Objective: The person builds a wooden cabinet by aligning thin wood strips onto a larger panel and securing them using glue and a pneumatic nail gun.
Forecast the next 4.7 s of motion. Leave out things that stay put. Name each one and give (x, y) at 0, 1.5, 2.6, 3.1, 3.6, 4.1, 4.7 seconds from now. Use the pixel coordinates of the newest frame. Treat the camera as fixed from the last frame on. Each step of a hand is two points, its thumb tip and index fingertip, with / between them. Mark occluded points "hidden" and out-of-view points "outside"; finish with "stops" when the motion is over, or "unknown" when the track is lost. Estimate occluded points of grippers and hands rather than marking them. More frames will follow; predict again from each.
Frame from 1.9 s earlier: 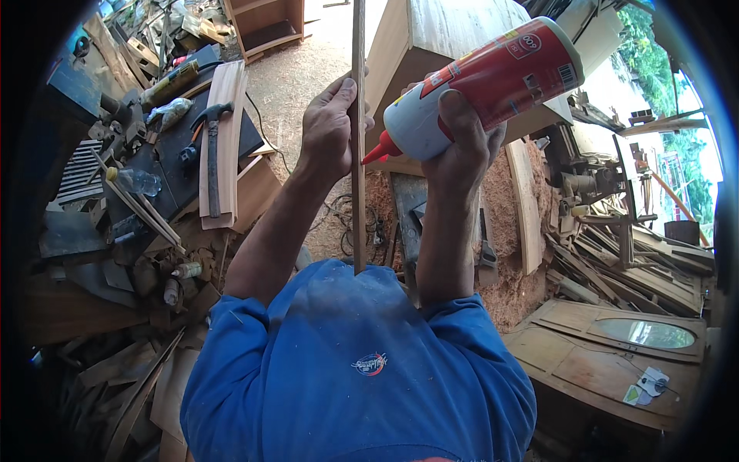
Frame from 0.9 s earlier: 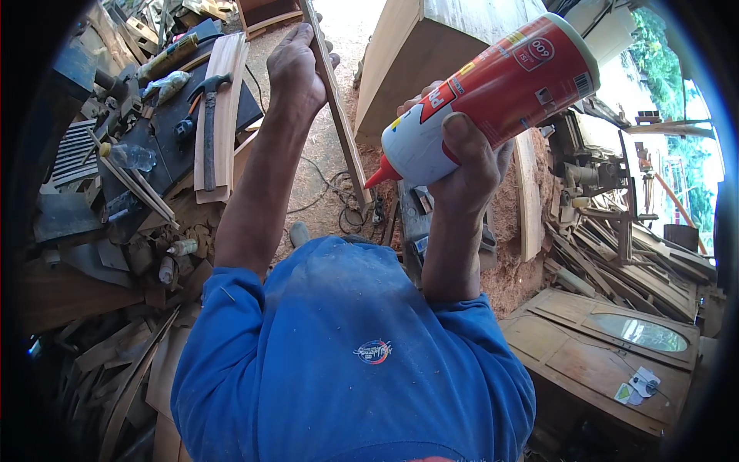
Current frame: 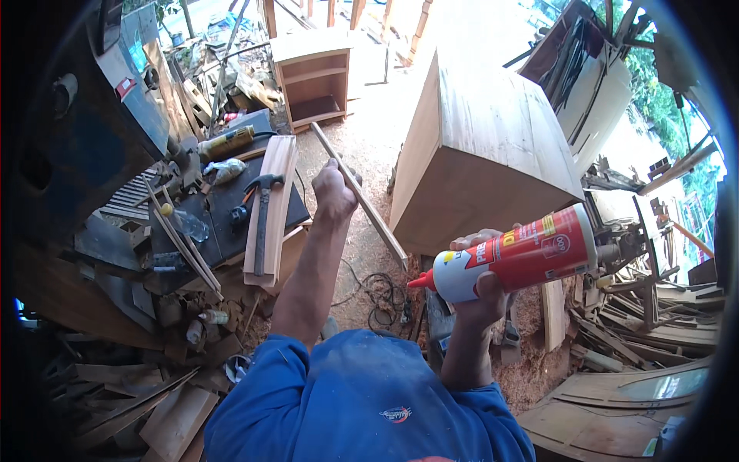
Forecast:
red and white glue bottle: (510, 255) (214, 181) (226, 179) stops
thin wood strip: (356, 189) (96, 347) (394, 210) (477, 220) (481, 207) stops
left hand: (326, 157)/(336, 154) (88, 355)/(83, 324) (367, 189)/(370, 183) (466, 236)/(466, 234) (496, 215)/(510, 210) stops
right hand: (487, 278)/(513, 222) (227, 173)/(212, 176) (439, 263)/(425, 260) (505, 223)/(494, 223) (509, 209)/(499, 214) (528, 216)/(529, 217) (524, 215)/(526, 214)

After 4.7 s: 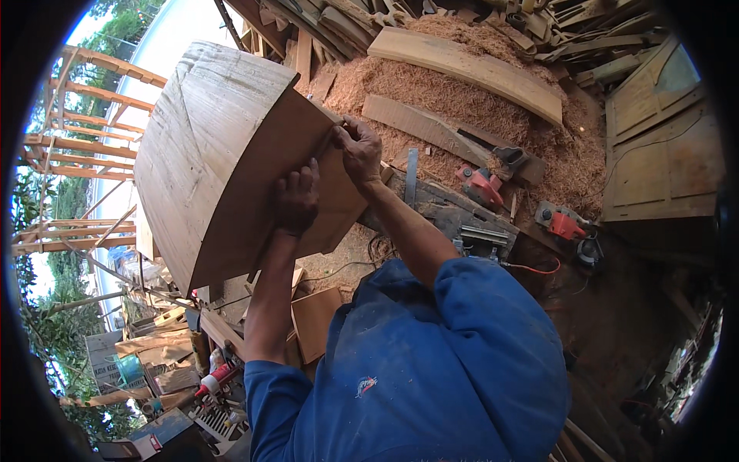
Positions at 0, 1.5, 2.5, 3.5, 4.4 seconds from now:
thin wood strip: (294, 196) (297, 183) (302, 180) (305, 170) (301, 168)
left hand: (311, 183)/(311, 160) (317, 166)/(320, 145) (317, 164)/(320, 144) (310, 173)/(315, 149) (301, 171)/(307, 150)
right hand: (336, 127)/(342, 117) (335, 120)/(335, 129) (345, 129)/(345, 123) (387, 177)/(394, 158) (472, 268)/(471, 256)

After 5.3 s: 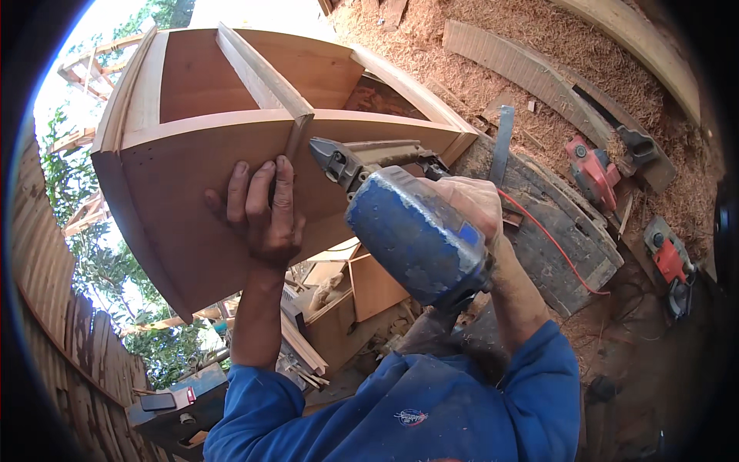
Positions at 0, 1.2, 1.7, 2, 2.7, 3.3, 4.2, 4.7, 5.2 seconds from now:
thin wood strip: (281, 179) (283, 173) (283, 173) (282, 167) (283, 174) (279, 209) stops
blue pneumatic nail gun: (410, 219) hidden (394, 213) (395, 211) (476, 241) (557, 264) (586, 267) stops
metal try square: (502, 148) (502, 148) (502, 148) (502, 148) (502, 148) (502, 148) (476, 191) outside outside
left hand: (284, 195)/(285, 161) (287, 183)/(287, 159) (285, 184)/(287, 159) (280, 183)/(285, 154) (294, 182)/(295, 157) (285, 283)/(262, 284) (278, 256)/(264, 256) (259, 248)/(244, 247) (264, 276)/(249, 269)

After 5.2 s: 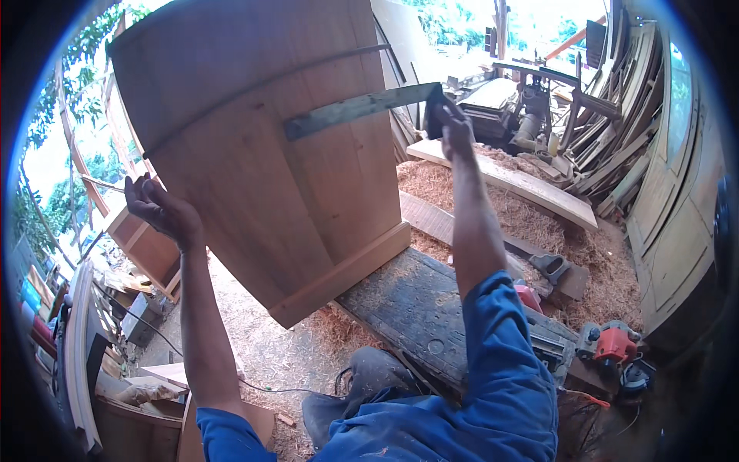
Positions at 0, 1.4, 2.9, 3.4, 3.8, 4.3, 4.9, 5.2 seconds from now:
thin wood strip: (256, 87) (250, 87) (249, 89) (250, 85) (242, 89) (237, 90) (257, 86) (244, 89)
metal try square: (372, 105) (324, 77) (320, 75) (329, 72) (343, 67) (341, 66) (324, 72) (318, 73)
left hand: (146, 181)/(131, 181) (157, 143)/(140, 131) (209, 132)/(193, 103) (157, 134)/(137, 140) (167, 122)/(149, 127) (162, 122)/(148, 119) (152, 131)/(147, 125) (190, 138)/(147, 115)
right hand: (437, 107)/(439, 97) (392, 84)/(402, 70) (393, 82)/(401, 81) (394, 90)/(400, 78) (408, 94)/(398, 76) (415, 100)/(403, 74) (396, 83)/(406, 80) (389, 81)/(402, 78)

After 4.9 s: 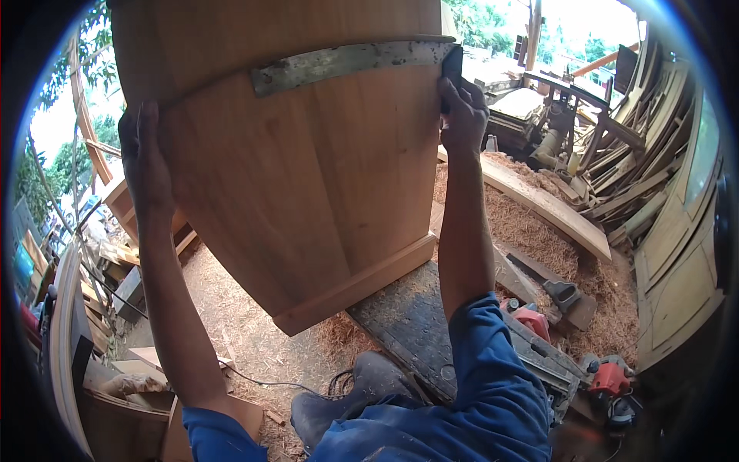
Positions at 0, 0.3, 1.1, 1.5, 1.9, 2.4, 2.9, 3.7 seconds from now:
thin wood strip: (283, 60) (269, 60) (281, 57) (276, 55) (292, 44) (300, 50) (283, 54) (280, 52)
blue pneumatic nail gun: (545, 370) (545, 370) (545, 370) (545, 370) (545, 370) (530, 399) (597, 397) (488, 96)
metal try square: (364, 57) (357, 56) (387, 74) (437, 224) (420, 322) stops
left hand: (147, 105)/(144, 96) (191, 118)/(134, 84) (317, 111)/(312, 48) (335, 119)/(317, 43) (326, 102)/(313, 41) (322, 100)/(310, 43) (329, 104)/(313, 46) (318, 100)/(309, 43)
right hand: (443, 82)/(452, 80) (437, 78)/(448, 78) (449, 90)/(464, 81) (492, 224)/(498, 213) (462, 308)/(477, 287) (511, 423)/(522, 400) (545, 331)/(555, 316) (482, 95)/(483, 110)

